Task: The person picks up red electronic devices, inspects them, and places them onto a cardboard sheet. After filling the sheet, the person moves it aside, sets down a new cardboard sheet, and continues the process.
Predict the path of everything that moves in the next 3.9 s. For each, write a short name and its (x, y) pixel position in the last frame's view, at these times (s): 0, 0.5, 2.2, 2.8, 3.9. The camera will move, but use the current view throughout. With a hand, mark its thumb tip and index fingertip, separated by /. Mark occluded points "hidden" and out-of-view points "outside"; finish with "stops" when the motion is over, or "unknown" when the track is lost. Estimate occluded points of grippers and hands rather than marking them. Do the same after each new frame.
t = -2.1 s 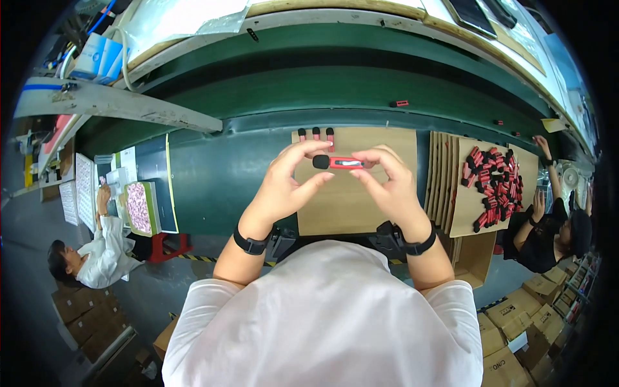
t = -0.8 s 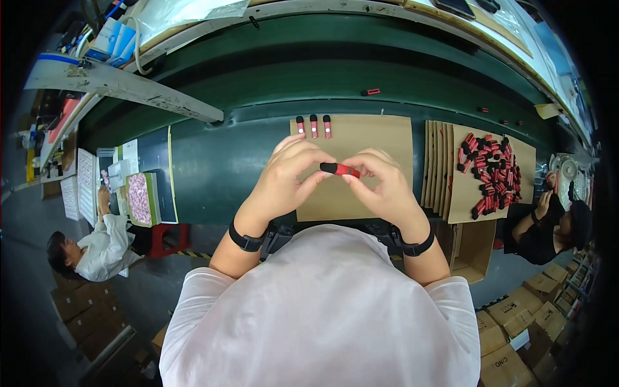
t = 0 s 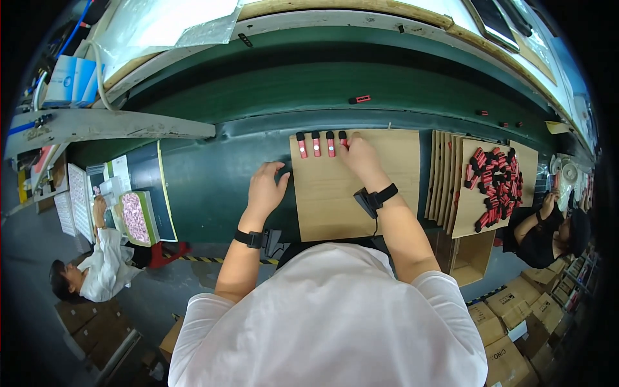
red mini microphone with black foam tip: (360, 100) (349, 102) (358, 248) (353, 192) (357, 145)
red mini microphone with black foam tip: (482, 113) (482, 113) (482, 113) (482, 113) (441, 101)
left hand: (286, 175)/(281, 166) (288, 179)/(282, 170) (347, 244)/(345, 231) (329, 204)/(328, 183) (287, 175)/(275, 163)
right hand: (341, 145)/(350, 144) (357, 103)/(358, 95) (368, 246)/(379, 231) (357, 199)/(360, 187) (413, 109)/(421, 102)

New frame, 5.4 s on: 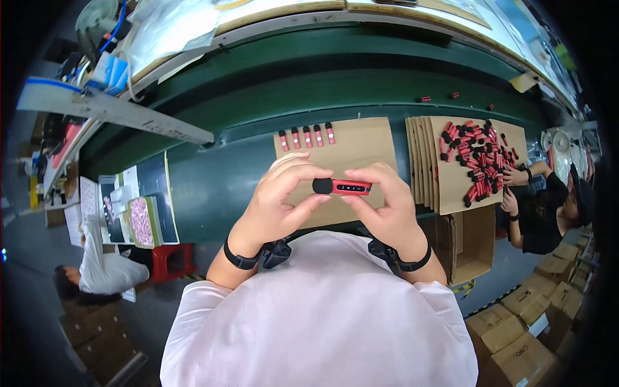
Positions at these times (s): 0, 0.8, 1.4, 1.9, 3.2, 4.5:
red mini microphone with black foam tip: (341, 187) (312, 217) (314, 216) (313, 214) (345, 134) (339, 130)
red mini microphone with black foam tip: (424, 99) (424, 99) (424, 99) (424, 99) (424, 99) (328, 77)
left hand: (319, 197)/(323, 170) (313, 218)/(310, 200) (316, 224)/(308, 197) (309, 203)/(309, 192) (271, 174)/(266, 168) (265, 158)/(260, 147)
right hand: (346, 198)/(349, 178) (335, 221)/(338, 198) (337, 225)/(342, 200) (324, 203)/(315, 209) (342, 139)/(352, 138) (353, 109)/(353, 102)

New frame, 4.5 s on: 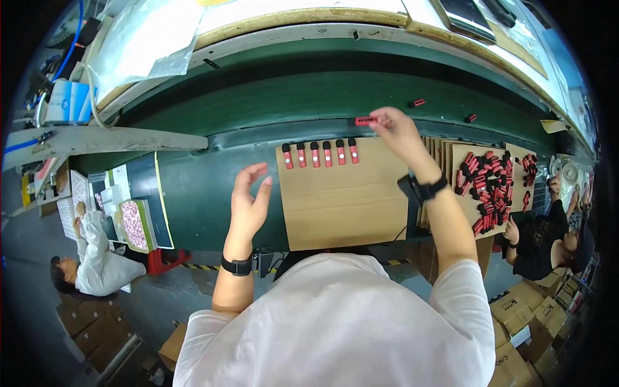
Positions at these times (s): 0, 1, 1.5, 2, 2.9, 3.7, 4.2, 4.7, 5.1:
red mini microphone with black foam tip: (364, 121) (318, 386) (332, 329) (367, 162) (367, 149) stops
red mini microphone with black foam tip: (417, 103) (417, 103) (417, 103) (417, 103) (366, 98) (337, 173) (334, 289) (331, 295) (369, 175)
left hand: (269, 181)/(263, 167) (324, 270)/(323, 262) (320, 261)/(318, 244) (289, 194)/(286, 181) (270, 192)/(267, 185) (312, 184)/(308, 165) (327, 235)/(326, 223) (315, 239)/(316, 222) (305, 208)/(304, 193)
right hand: (373, 127)/(373, 117) (348, 274)/(355, 257) (349, 259)/(353, 248) (366, 168)/(371, 164) (371, 108)/(375, 99) (355, 170)/(352, 156) (351, 238)/(353, 220) (345, 242)/(347, 224) (364, 173)/(368, 167)

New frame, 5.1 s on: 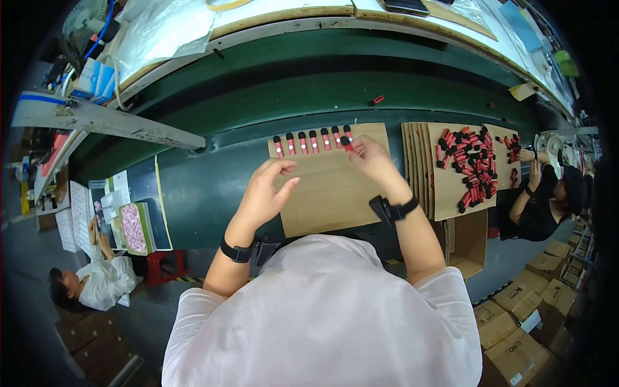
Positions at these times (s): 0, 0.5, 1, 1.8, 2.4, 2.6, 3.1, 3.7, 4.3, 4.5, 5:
red mini microphone with black foam tip: (349, 145) (361, 132) stops
red mini microphone with black foam tip: (376, 100) (376, 100) (363, 82) (378, 86) (369, 178) (358, 181) (348, 190) (354, 208) (351, 190) (351, 176) (373, 133)
left hand: (295, 182)/(294, 168) (277, 185)/(275, 174) (275, 185)/(273, 176) (285, 178)/(284, 167) (323, 180)/(322, 169) (313, 178)/(311, 168) (315, 186)/(313, 176) (324, 198)/(321, 186) (327, 193)/(328, 178) (319, 187)/(320, 173) (272, 186)/(268, 179)
right hand: (348, 154)/(351, 150) (360, 137)/(366, 136) (366, 109)/(368, 101) (365, 121)/(367, 114) (379, 161)/(377, 151) (432, 114)/(429, 110) (388, 168)/(389, 151) (336, 202)/(341, 186) (348, 194)/(345, 174) (349, 184)/(348, 172) (369, 140)/(377, 136)

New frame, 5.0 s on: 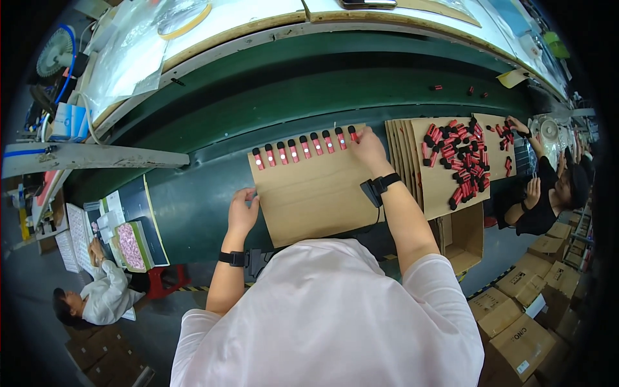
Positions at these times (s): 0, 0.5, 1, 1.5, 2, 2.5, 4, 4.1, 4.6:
red mini microphone with black foam tip: hidden hidden (421, 149) (374, 160) (317, 211) (312, 224) (368, 141) (364, 138) (361, 137)
left hand: (257, 198)/(252, 191) (254, 194)/(251, 187) (253, 181)/(252, 172) (264, 180)/(264, 169) (309, 218)/(308, 197) (307, 226)/(309, 211) (349, 130)/(352, 128) (345, 132)/(349, 130) (338, 134)/(346, 132)
right hand: (351, 142)/(360, 137) (364, 142)/(373, 135) (416, 151)/(424, 151) (370, 168)/(376, 161) (330, 217)/(329, 197) (327, 228)/(325, 205) (364, 151)/(369, 148) (361, 148)/(368, 145) (358, 147)/(365, 143)

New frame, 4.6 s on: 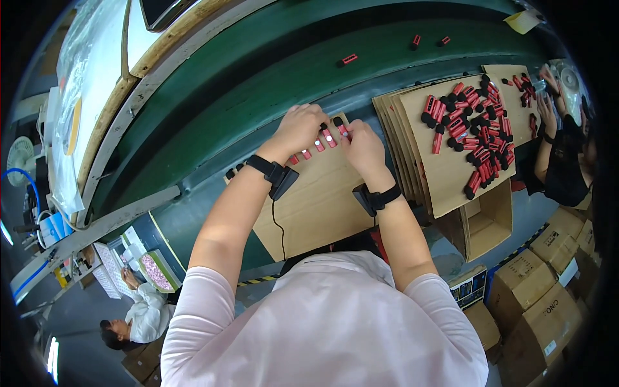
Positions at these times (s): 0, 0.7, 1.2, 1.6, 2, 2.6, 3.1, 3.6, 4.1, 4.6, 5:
red mini microphone with black foam tip: (347, 60) (347, 60) (347, 60) (347, 60) (304, 75) (299, 115) (192, 342) (175, 337) (235, 225) (245, 201) (245, 204)
left hand: (315, 129)/(325, 124) (319, 127)/(325, 117) (322, 127)/(326, 120) (315, 111)/(317, 105) (300, 87)/(295, 82) (287, 117)/(284, 110) (240, 261)/(232, 253) (215, 278)/(209, 272) (213, 247)/(210, 240) (218, 241)/(216, 236) (239, 220)/(237, 215)
right hand: (343, 138)/(351, 130) (343, 135)/(350, 130) (343, 137)/(351, 132) (348, 136)/(355, 130) (367, 149)/(368, 144) (348, 159)/(347, 146) (257, 259)/(244, 245) (231, 280)/(221, 267) (260, 207)/(267, 201) (263, 189)/(273, 184) (308, 168)/(317, 160)

